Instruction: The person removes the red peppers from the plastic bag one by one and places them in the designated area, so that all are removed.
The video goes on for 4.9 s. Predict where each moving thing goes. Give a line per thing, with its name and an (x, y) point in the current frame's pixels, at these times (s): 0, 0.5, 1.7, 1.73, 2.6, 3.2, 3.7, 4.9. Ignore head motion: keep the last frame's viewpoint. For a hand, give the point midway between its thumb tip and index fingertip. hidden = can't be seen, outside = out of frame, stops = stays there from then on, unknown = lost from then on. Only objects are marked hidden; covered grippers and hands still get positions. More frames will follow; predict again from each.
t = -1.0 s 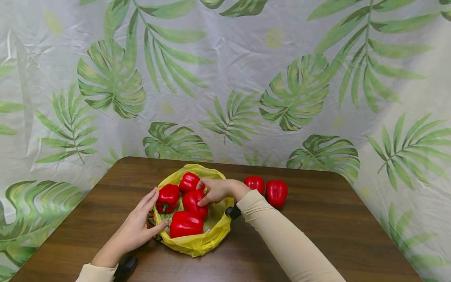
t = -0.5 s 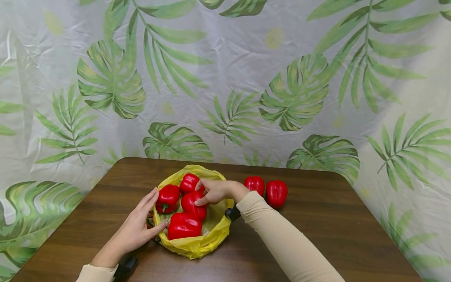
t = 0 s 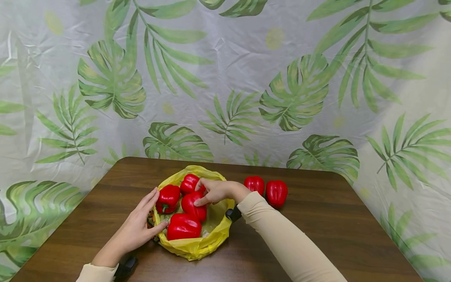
red bell pepper: (194, 205) (196, 204) (213, 193) (214, 193) (228, 184) (249, 181) (266, 179) (291, 184)
right hand: (200, 197) (202, 195) (219, 183) (219, 182) (237, 175) (258, 171) (275, 171) (300, 177)

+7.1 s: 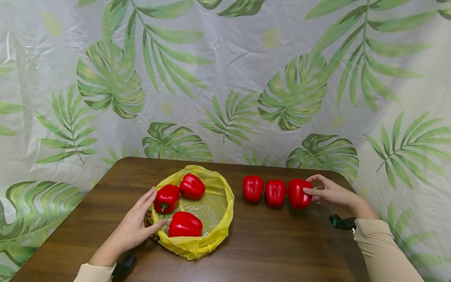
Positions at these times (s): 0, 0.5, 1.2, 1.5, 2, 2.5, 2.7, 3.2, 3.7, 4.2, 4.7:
right hand: (307, 185) (305, 187) (304, 188) (304, 188) (306, 186) (305, 177) (299, 172) (276, 170) (243, 177) (219, 187) (201, 202)

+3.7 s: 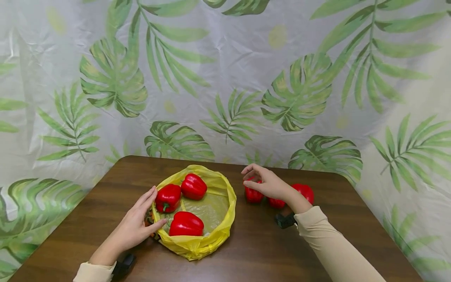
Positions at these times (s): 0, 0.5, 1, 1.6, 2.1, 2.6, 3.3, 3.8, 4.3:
right hand: (246, 178) (222, 187) (203, 203) (189, 213) (186, 219) (185, 216) stops

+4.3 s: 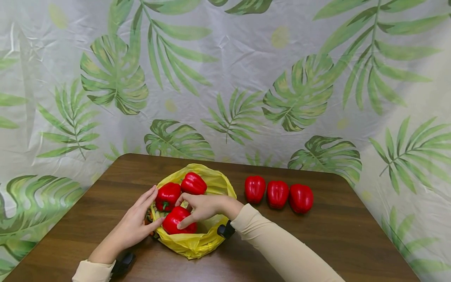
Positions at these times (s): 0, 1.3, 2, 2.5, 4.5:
red bell pepper: (179, 222) (187, 216) (200, 208) (212, 202) (249, 205)
right hand: (182, 216) (190, 207) (204, 198) (216, 194) (255, 196)

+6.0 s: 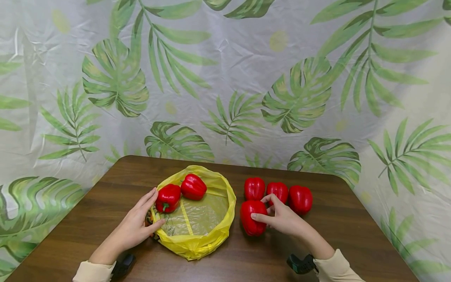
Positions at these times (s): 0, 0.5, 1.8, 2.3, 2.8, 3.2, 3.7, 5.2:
right hand: (259, 209) (260, 210) (260, 212) (260, 211) (262, 208) (262, 198) (253, 188) (205, 176)

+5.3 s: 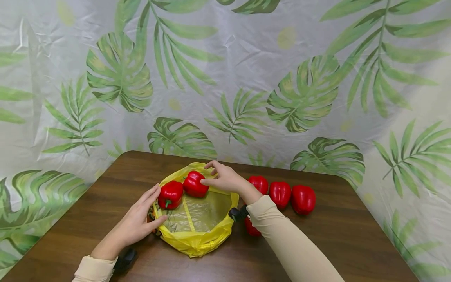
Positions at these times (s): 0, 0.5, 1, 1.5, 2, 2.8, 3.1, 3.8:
red bell pepper: (196, 184) (196, 184) (195, 184) (196, 186) (199, 191) stops
right hand: (207, 174) (201, 176) (196, 176) (197, 179) (199, 183) (200, 183) stops

